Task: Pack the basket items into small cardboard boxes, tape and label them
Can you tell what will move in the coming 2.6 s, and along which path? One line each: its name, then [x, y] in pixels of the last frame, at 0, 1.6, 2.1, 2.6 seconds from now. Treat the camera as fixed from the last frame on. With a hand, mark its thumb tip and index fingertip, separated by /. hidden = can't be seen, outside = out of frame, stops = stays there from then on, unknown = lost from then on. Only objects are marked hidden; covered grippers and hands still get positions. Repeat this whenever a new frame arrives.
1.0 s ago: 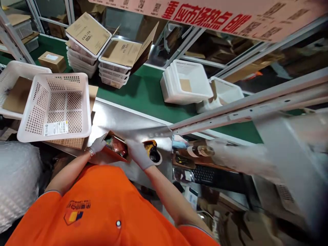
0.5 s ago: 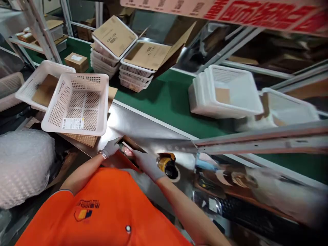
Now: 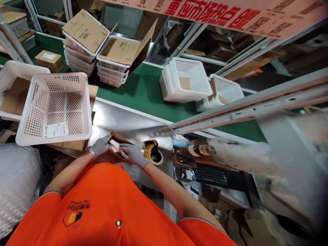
yellow tape dispenser: [153, 152] [153, 150] [152, 148] [138, 151]
left hand: [108, 145]/[113, 136] [118, 141]/[116, 138] [120, 141]/[117, 137] [117, 131]/[115, 131]
right hand: [120, 150]/[117, 150] [148, 152]/[158, 149] [158, 147]/[151, 140] [142, 150]/[138, 149]

